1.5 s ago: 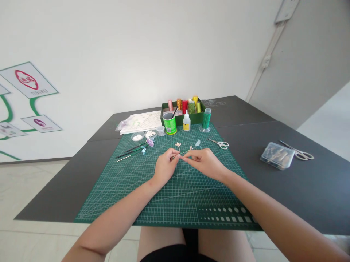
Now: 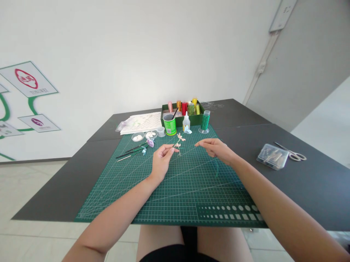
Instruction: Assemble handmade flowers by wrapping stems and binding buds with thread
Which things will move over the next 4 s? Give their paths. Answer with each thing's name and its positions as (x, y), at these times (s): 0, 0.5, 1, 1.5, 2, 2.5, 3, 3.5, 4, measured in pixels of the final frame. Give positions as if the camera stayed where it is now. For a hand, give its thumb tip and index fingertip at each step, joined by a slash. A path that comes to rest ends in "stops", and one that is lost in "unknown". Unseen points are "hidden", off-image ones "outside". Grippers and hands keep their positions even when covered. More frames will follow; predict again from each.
flower stem with pink and blue blossoms: (180, 139) (175, 138) (185, 144) (183, 142) (192, 153) (208, 175) (204, 160) (180, 140) (182, 141)
left hand: (175, 148)/(176, 147) (172, 147)/(173, 145) (183, 152)/(182, 152) (180, 151)/(179, 151) (182, 157)/(185, 158) (193, 171)/(196, 172) (189, 161)/(190, 157) (175, 148)/(175, 146) (177, 149)/(177, 148)
right hand: (198, 144)/(195, 147) (218, 131)/(215, 136) (182, 151)/(177, 145) (184, 152)/(184, 156) (187, 157)/(184, 160) (198, 144)/(193, 144) (195, 150)/(191, 150) (208, 141)/(208, 146) (214, 138)/(211, 135)

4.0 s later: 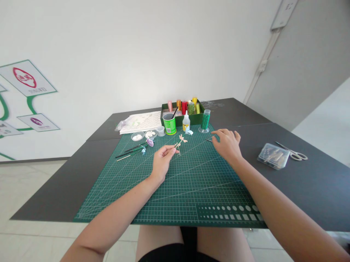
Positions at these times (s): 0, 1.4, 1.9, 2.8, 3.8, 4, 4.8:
flower stem with pink and blue blossoms: (182, 140) (190, 155) (208, 171) (182, 139) (184, 143) (185, 143) (189, 149)
left hand: (176, 148)/(177, 147) (182, 158)/(184, 160) (193, 168)/(194, 170) (176, 149)/(177, 146) (179, 151)/(180, 149) (181, 151)/(181, 150) (181, 155)/(183, 155)
right hand: (214, 137)/(211, 134) (188, 153)/(186, 158) (200, 138)/(195, 139) (201, 139)/(199, 144) (197, 141)/(192, 136) (184, 149)/(178, 143) (186, 157)/(181, 159)

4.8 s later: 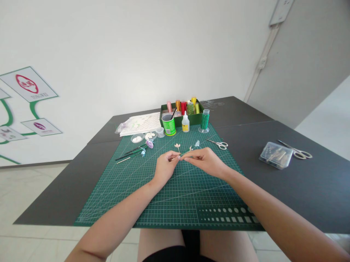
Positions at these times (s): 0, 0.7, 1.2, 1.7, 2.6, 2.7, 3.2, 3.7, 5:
flower stem with pink and blue blossoms: (189, 151) (204, 170) (197, 167) (212, 174) (179, 140) (178, 140) (184, 144) (183, 144) (202, 167)
left hand: (181, 157)/(183, 156) (189, 170)/(193, 171) (188, 169)/(191, 175) (195, 174)/(198, 175) (175, 150)/(176, 148) (176, 151)/(176, 149) (182, 154)/(181, 153) (179, 152)/(179, 151) (189, 169)/(191, 171)
right hand: (185, 159)/(180, 161) (194, 150)/(189, 152) (192, 170)/(187, 172) (199, 147)/(194, 148) (212, 138)/(210, 140) (219, 137)/(217, 137) (183, 153)/(178, 141) (184, 154)/(180, 146) (190, 159)/(186, 161)

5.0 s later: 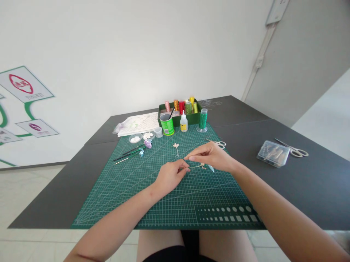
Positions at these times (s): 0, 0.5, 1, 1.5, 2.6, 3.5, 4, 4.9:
flower stem with pink and blue blossoms: (200, 166) (206, 173) (199, 159) (174, 139) (182, 144) (175, 140) (192, 158) (202, 164)
left hand: (187, 169)/(189, 171) (191, 172)/(192, 174) (186, 163)/(188, 159) (172, 149)/(173, 146) (180, 155)/(180, 155) (174, 150)/(173, 151) (180, 162)/(183, 164) (188, 166)/(188, 164)
right hand: (188, 159)/(184, 160) (192, 150)/(189, 151) (190, 160)/(188, 162) (206, 138)/(205, 141) (178, 151)/(178, 152) (179, 154)/(176, 155) (186, 152)/(185, 157) (189, 151)/(187, 151)

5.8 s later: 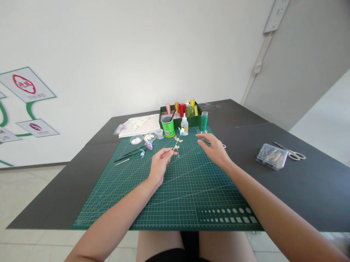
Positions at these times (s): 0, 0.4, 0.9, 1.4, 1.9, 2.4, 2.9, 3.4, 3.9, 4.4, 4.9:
flower stem with pink and blue blossoms: (177, 141) (181, 144) (182, 146) (198, 165) (207, 176) (199, 159) (170, 139) (177, 141) (184, 146) (185, 148) (198, 168)
left hand: (174, 151)/(175, 150) (179, 154)/(180, 153) (178, 155)/(178, 155) (185, 168)/(187, 170) (193, 176)/(194, 178) (188, 165)/(190, 163) (170, 149)/(170, 147) (176, 152)/(176, 151) (181, 155)/(182, 155) (181, 156)/(180, 157) (186, 169)/(188, 171)
right hand: (198, 141)/(195, 138) (181, 153)/(177, 149) (182, 159)/(179, 163) (187, 157)/(184, 159) (195, 154)/(192, 154) (195, 177)/(192, 180) (197, 147)/(194, 150) (196, 144)/(191, 135) (182, 152)/(174, 148) (183, 160)/(182, 163) (194, 146)/(189, 150)

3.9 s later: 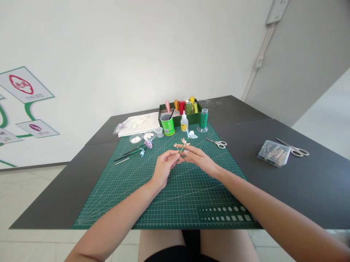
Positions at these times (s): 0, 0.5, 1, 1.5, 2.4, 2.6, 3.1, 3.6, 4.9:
flower stem with pink and blue blossoms: (184, 145) (185, 147) (199, 167) (209, 173) (186, 147) (187, 147) (184, 146) (186, 149) (196, 155)
left hand: (181, 154)/(182, 154) (181, 155)/(180, 155) (186, 168)/(189, 170) (194, 173)/(196, 174) (179, 155)/(181, 153) (180, 154)/(181, 153) (178, 154)/(179, 152) (178, 155)/(180, 154) (184, 158)/(187, 157)
right hand: (182, 151)/(174, 146) (183, 158)/(182, 161) (194, 145)/(189, 149) (196, 143)/(192, 144) (213, 137)/(206, 136) (195, 142)/(187, 140) (183, 157)/(175, 153) (183, 163)/(180, 164) (190, 157)/(190, 158)

